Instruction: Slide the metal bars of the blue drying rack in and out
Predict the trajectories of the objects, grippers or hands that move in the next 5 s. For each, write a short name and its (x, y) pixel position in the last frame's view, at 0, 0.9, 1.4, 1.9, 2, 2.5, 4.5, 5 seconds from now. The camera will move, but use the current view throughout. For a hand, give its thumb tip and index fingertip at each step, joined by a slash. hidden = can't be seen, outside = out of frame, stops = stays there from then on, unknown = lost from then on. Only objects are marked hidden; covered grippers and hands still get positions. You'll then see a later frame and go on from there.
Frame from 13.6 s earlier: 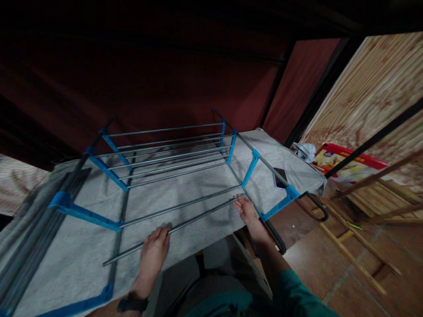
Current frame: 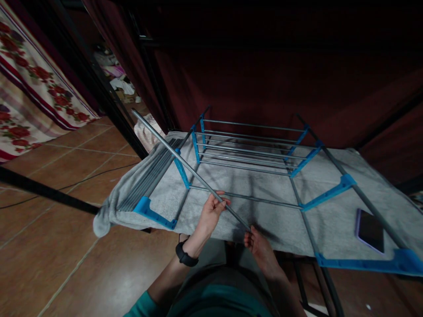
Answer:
loose grey metal bar: (198, 177) (214, 168) (241, 192) (235, 209) (239, 209) (233, 211) (242, 210) (241, 212)
left hand: (228, 201)/(224, 195) (228, 210)/(227, 202) (223, 212)/(224, 206) (219, 214)/(218, 212) (219, 215)/(219, 213) (212, 213)/(213, 211) (188, 199)/(183, 199) (191, 198)/(187, 200)
right hand: (251, 226)/(249, 233) (244, 229)/(244, 230) (261, 216)/(257, 218) (292, 202)/(288, 201) (300, 202)/(293, 202) (303, 206)/(302, 210) (299, 220)/(300, 223) (300, 223)/(300, 222)

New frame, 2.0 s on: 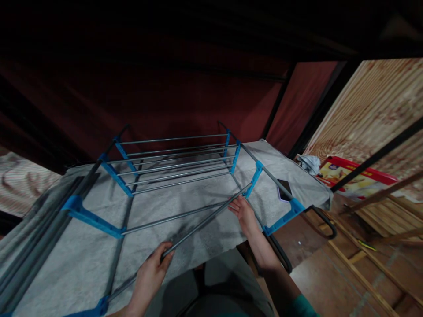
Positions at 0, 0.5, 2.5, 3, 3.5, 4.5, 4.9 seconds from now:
left hand: (171, 251)/(172, 249) (165, 253)/(167, 249) (123, 256)/(114, 261) (125, 253)/(120, 259) (128, 248)/(126, 251) (131, 248)/(125, 251) unknown
right hand: (238, 197)/(236, 198) (243, 198)/(245, 201) (247, 209)/(248, 212) (248, 211)/(248, 211) unknown

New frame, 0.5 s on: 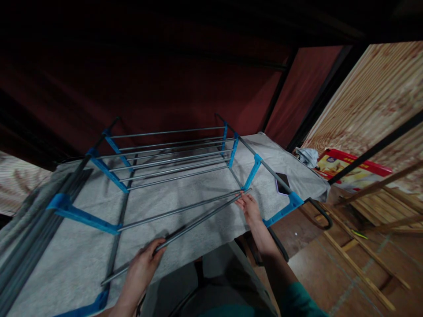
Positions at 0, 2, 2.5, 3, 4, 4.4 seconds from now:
loose grey metal bar: (185, 231) (196, 223) (195, 226) (192, 227) (194, 223) (186, 224)
left hand: (162, 248)/(164, 244) (119, 252)/(110, 257) (121, 250)/(116, 255) (123, 244)/(121, 247) (127, 244)/(120, 247) unknown
right hand: (241, 192)/(243, 195) (245, 203)/(246, 205) (246, 205)/(246, 205) unknown

